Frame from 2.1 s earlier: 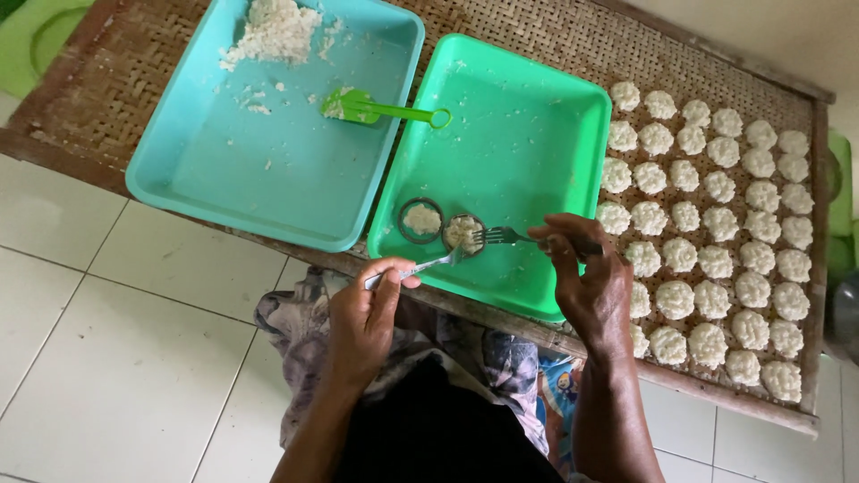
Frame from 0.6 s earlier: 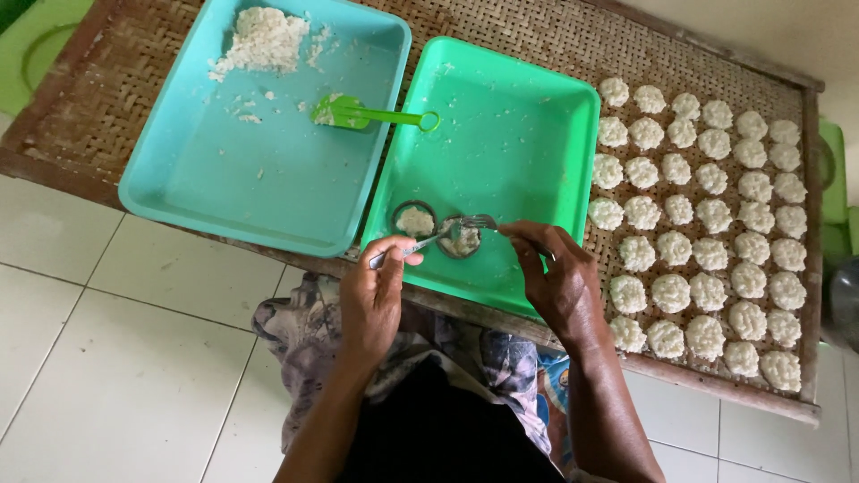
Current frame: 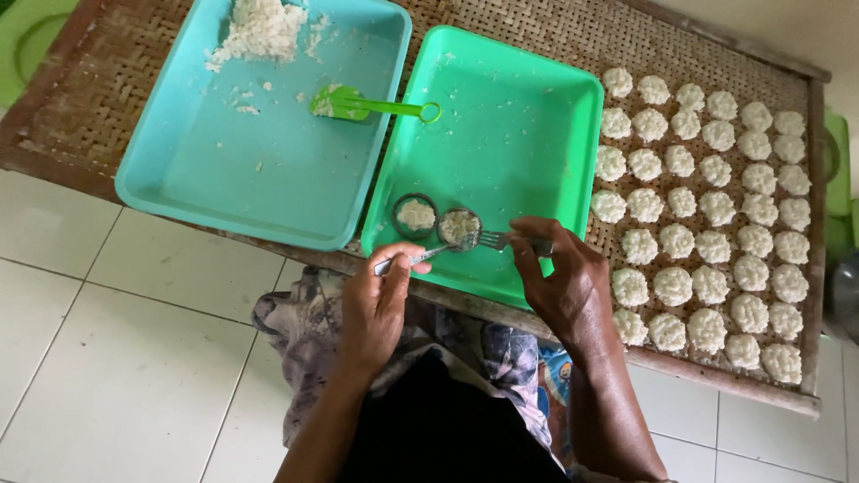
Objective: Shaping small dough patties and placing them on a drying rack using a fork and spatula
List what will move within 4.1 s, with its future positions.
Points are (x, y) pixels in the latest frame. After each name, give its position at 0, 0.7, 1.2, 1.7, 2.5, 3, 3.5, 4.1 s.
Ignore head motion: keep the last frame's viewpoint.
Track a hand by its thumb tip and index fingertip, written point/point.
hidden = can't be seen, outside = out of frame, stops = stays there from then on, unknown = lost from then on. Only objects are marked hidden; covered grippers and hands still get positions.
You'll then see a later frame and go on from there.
shiny silver fork: (425, 255) (405, 250) (401, 257) (392, 254) (389, 252) (390, 252) (382, 253) (368, 256)
dark metal fork: (518, 243) (517, 231) (510, 235) (510, 231) (512, 235) (521, 224) stops
left hand: (401, 259)/(421, 251) (378, 260)/(396, 252) (372, 263)/(392, 256) (364, 262)/(386, 254) (361, 263)/(381, 254) (360, 266)/(381, 256) (350, 267)/(374, 258) (336, 268)/(360, 260)
right hand: (519, 237)/(517, 226) (530, 235)/(520, 232) (530, 236)/(521, 232) (529, 233)/(518, 228) (536, 231)/(523, 226) (543, 218)/(535, 214) stops

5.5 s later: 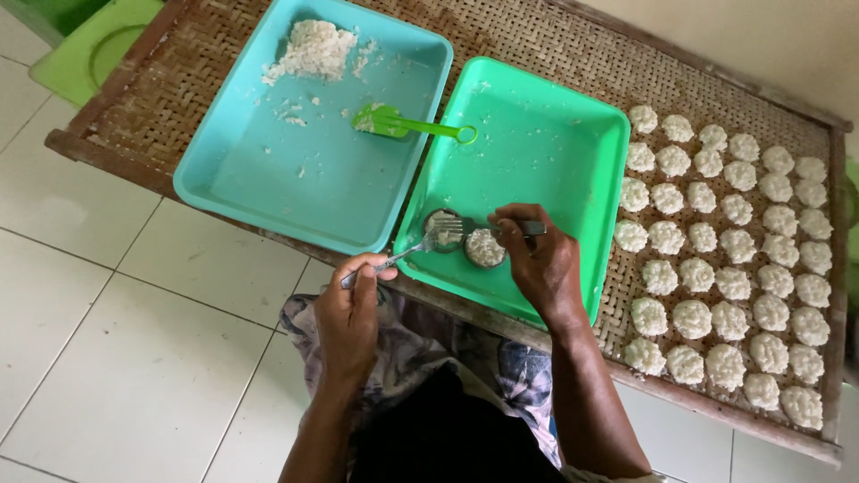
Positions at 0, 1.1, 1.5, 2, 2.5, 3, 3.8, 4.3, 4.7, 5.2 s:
shiny silver fork: (397, 258) (416, 250) (415, 253) (404, 257) (381, 255) (372, 254) (371, 255) (377, 260) (383, 260) (399, 255)
dark metal fork: (490, 227) (505, 230) (507, 235) (504, 236) (488, 235) (479, 240) (475, 234) (487, 231) (493, 230) (500, 249)
left hand: (363, 269)/(385, 260) (389, 256)/(407, 249) (384, 260)/(403, 253) (370, 266)/(391, 260) (349, 268)/(371, 260) (336, 266)/(358, 259) (338, 267)/(361, 258) (347, 268)/(371, 260) (352, 268)/(376, 260) (369, 261)/(389, 253)
right hand: (503, 223)/(497, 217) (509, 232)/(499, 226) (512, 239)/(502, 235) (513, 243)/(502, 238) (505, 241)/(493, 237) (489, 240)/(479, 235) (488, 234)/(479, 229) (497, 226)/(490, 226) (505, 227)/(503, 225) (506, 242)/(504, 240)

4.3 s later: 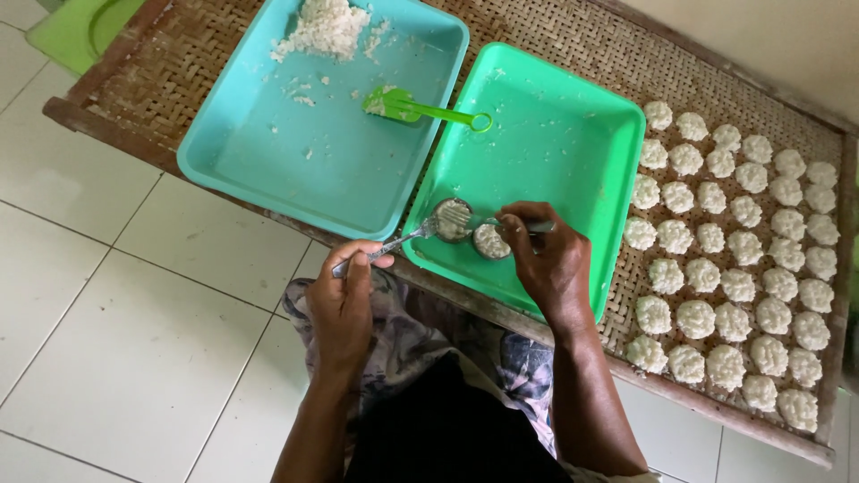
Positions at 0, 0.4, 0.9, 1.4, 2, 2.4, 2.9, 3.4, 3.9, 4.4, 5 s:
shiny silver fork: (388, 248) (393, 248) (410, 244) (407, 245) (403, 244) (397, 243) (398, 244) (394, 246) (399, 234) (429, 86) (255, 19)
dark metal fork: (501, 223) (507, 222) (513, 242) (513, 225) (518, 223) (517, 225) (501, 225) (516, 226) (518, 221) (454, 127) (221, 34)
left hand: (357, 254)/(381, 247) (362, 255)/(386, 247) (379, 249)/(400, 241) (372, 252)/(394, 245) (373, 251)/(392, 244) (367, 251)/(391, 243) (366, 252)/(389, 244) (362, 254)/(386, 246) (372, 244)/(394, 229) (442, 115)/(458, 125) (235, 44)/(245, 28)
right hand: (512, 218)/(505, 217) (520, 220)/(517, 217) (520, 235)/(518, 233) (526, 227)/(516, 222) (522, 226)/(512, 222) (524, 229)/(513, 224) (513, 229)/(503, 226) (525, 229)/(514, 225) (523, 226)/(514, 219) (445, 138)/(429, 131) (430, 58)/(418, 42)

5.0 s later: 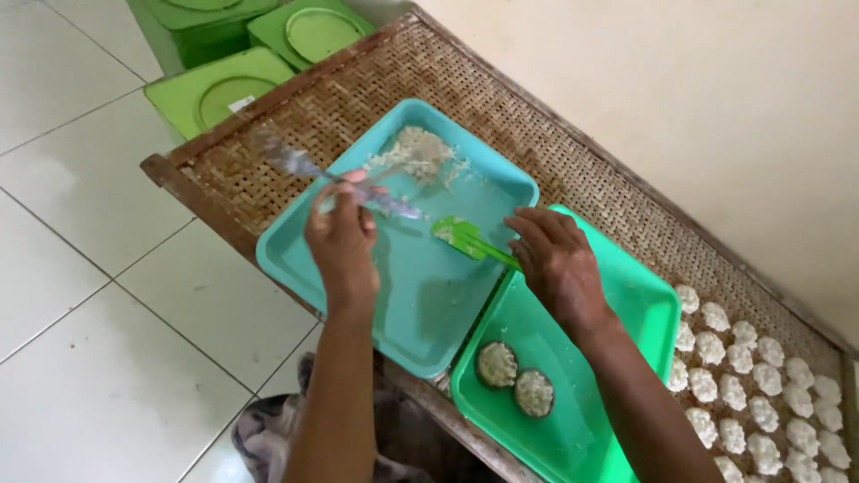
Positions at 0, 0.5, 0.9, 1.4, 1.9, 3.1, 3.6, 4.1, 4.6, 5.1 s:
shiny silver fork: (376, 178) (318, 183) (322, 188) (318, 192) (343, 199) (371, 209) (371, 209) (349, 200) (333, 194) (332, 196)
dark metal fork: (342, 182) (258, 204) (265, 201) (264, 203) (293, 205) (306, 212) (306, 213) (281, 210) (275, 201) (274, 203)
green plastic spatula: (486, 248) (473, 253) (470, 171) (454, 192) (524, 252) (565, 419) (559, 407) (563, 291) (472, 160) (455, 195)
left hand: (352, 193)/(364, 182) (267, 207)/(290, 195) (274, 205)/(302, 195) (272, 209)/(300, 196) (302, 217)/(321, 202) (323, 221)/(323, 223) (318, 218)/(325, 217) (292, 216)/(310, 207) (282, 206)/(307, 198) (280, 206)/(306, 203)
right hand: (510, 244)/(504, 229) (497, 261)/(500, 249) (494, 182)/(486, 172) (475, 199)/(468, 194) (557, 275)/(545, 260) (607, 454)/(603, 444) (600, 430)/(593, 423) (595, 318)/(591, 302) (492, 174)/(485, 164) (473, 196)/(463, 190)

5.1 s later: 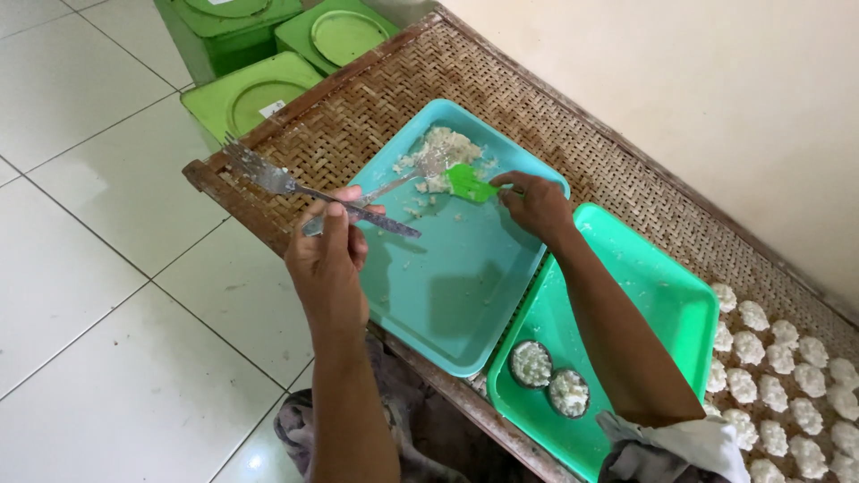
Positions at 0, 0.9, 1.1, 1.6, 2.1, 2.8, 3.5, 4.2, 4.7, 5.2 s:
shiny silver fork: (381, 190) (406, 209) (416, 214) (414, 209) (393, 199) (554, 322) (544, 454) (540, 428) (534, 438) (517, 429)
dark metal fork: (325, 199) (346, 207) (359, 208) (354, 205) (333, 199) (498, 313) outside (645, 476) (646, 477) (646, 465)
green plastic spatula: (489, 189) (583, 376) (572, 380) (594, 372) (543, 203) (500, 195) stops
left hand: (331, 201)/(354, 198) (360, 215)/(374, 204) (370, 217)/(386, 206) (366, 213)/(381, 204) (345, 208)/(360, 199) (512, 333)/(531, 321) (513, 457)/(533, 449) (513, 434)/(529, 427) (507, 440)/(524, 434) (490, 436)/(509, 429)
right hand: (508, 190)/(497, 184) (622, 394)/(608, 383) (625, 404)/(602, 395) (646, 405)/(628, 394) (573, 227)/(575, 212) (574, 369)/(551, 333) outside outside outside/(659, 482) outside/(664, 479)

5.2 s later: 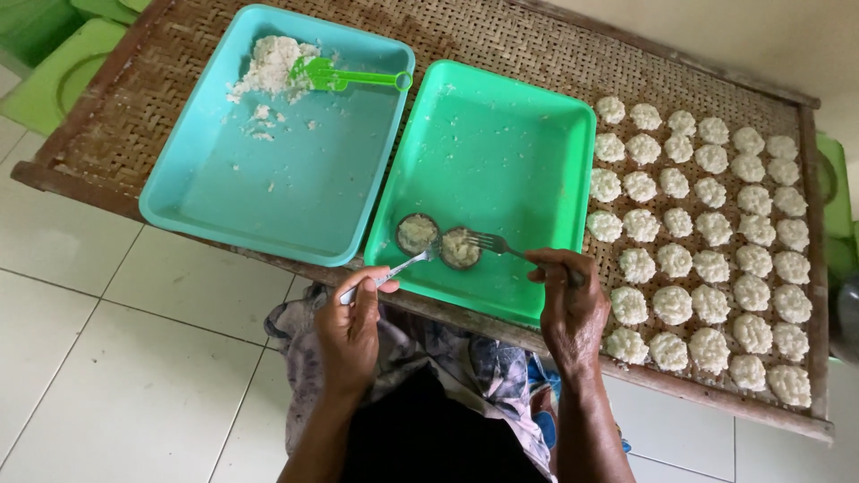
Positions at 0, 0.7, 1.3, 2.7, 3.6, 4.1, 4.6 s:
shiny silver fork: (395, 271) (406, 276) (387, 274) (386, 274) (414, 258) (418, 252) (413, 268)
dark metal fork: (523, 255) (520, 261) (516, 258) (500, 252) (520, 234) (532, 234) (538, 248)
left hand: (369, 285)/(389, 274) (380, 287)/(400, 276) (363, 289)/(376, 276) (358, 290)/(371, 276) (388, 273)/(405, 262) (395, 263)/(412, 253) (387, 279)/(406, 269)
right hand: (555, 261)/(541, 259) (555, 263)/(535, 260) (542, 264)/(538, 256) (531, 250)/(528, 243) (557, 226)/(541, 227) (562, 231)/(547, 228) (574, 247)/(558, 243)

